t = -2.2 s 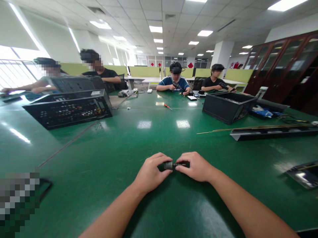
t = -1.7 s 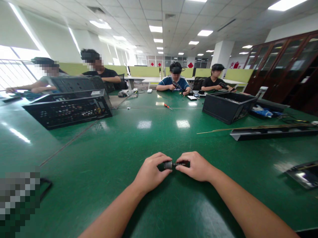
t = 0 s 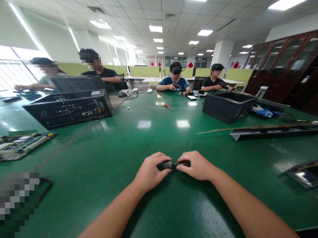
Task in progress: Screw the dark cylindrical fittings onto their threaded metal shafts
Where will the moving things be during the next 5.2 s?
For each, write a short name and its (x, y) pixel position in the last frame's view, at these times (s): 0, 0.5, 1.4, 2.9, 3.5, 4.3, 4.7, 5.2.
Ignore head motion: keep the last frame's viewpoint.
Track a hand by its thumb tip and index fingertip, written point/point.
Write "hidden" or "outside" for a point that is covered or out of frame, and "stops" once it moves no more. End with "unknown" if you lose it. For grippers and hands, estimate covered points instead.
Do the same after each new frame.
dark cylindrical fitting with metal shaft: (167, 165) (167, 165) (166, 164) (165, 162) (164, 162) (160, 159) (112, 161) (67, 193)
small dark cylindrical sleeve: (184, 163) (184, 163) (185, 163) (186, 161) (187, 161) (192, 160) (193, 162) (196, 166)
left hand: (169, 169)/(173, 162) (169, 169)/(173, 162) (168, 169)/(172, 162) (166, 167)/(170, 160) (165, 166)/(169, 159) (163, 162)/(164, 155) (121, 160)/(118, 154) (81, 183)/(76, 169)
right hand: (178, 168)/(177, 166) (178, 167)/(177, 166) (179, 167)/(178, 166) (181, 165)/(179, 164) (182, 164)/(180, 163) (188, 165)/(187, 164) (197, 166)/(194, 165) (198, 174)/(193, 166)

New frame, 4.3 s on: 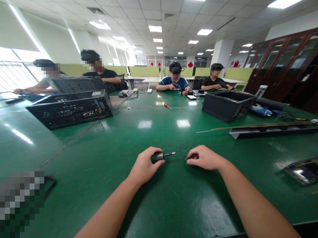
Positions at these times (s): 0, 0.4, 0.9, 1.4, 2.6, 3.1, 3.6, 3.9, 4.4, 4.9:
dark cylindrical fitting with metal shaft: (160, 157) (114, 159) (72, 190) (68, 195) (68, 195) (85, 184) (97, 177) (164, 162) (166, 165) (166, 166)
small dark cylindrical sleeve: (191, 158) (193, 161) (195, 164) (191, 172) hidden hidden hidden (185, 162) (180, 163) (181, 164)
left hand: (163, 161)/(164, 153) (122, 159)/(119, 153) (83, 181)/(79, 168) (153, 180)/(154, 163) unknown
right hand: (188, 163)/(187, 162) (196, 164)/(194, 163) (198, 172)/(193, 165) (196, 177)/(188, 173) (194, 174)/(180, 164) (193, 175)/(180, 165) (192, 175)/(179, 166) (181, 177)/(173, 159) (175, 169)/(172, 166) (174, 169)/(173, 168)

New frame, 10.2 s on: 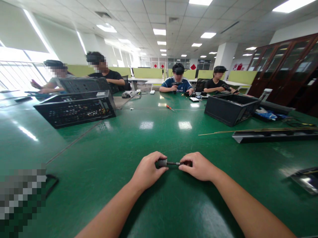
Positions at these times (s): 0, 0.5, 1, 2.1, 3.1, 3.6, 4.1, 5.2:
dark cylindrical fitting with metal shaft: (163, 163) (163, 163) (161, 162) (77, 193) (77, 193) (102, 181) (118, 172) (172, 165)
small dark cylindrical sleeve: (186, 164) (187, 164) (191, 164) (196, 169) hidden hidden hidden (185, 163)
right hand: (180, 168)/(179, 168) (180, 168)/(180, 168) (188, 169)/(188, 169) (199, 178)/(191, 171) (199, 179)/(181, 167) (197, 178)/(181, 166) (195, 177)/(178, 161) (180, 169)/(177, 166)

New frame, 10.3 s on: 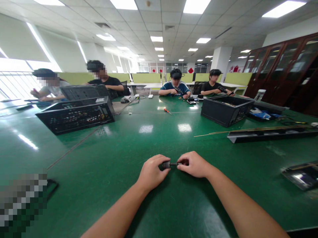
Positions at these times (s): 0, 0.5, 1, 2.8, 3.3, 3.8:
dark cylindrical fitting with metal shaft: (166, 165) (165, 164) (164, 164) (136, 157) (118, 169) (86, 191)
small dark cylindrical sleeve: (183, 162) (184, 162) (184, 161) (194, 161) hidden hidden
left hand: (167, 168)/(171, 162) (166, 168)/(170, 161) (165, 168)/(169, 160) (142, 158)/(140, 152) unknown
right hand: (179, 167)/(176, 167) (179, 166)/(176, 165) (179, 166)/(177, 165) (193, 168)/(190, 166) (192, 171)/(188, 168) (190, 180)/(185, 178)

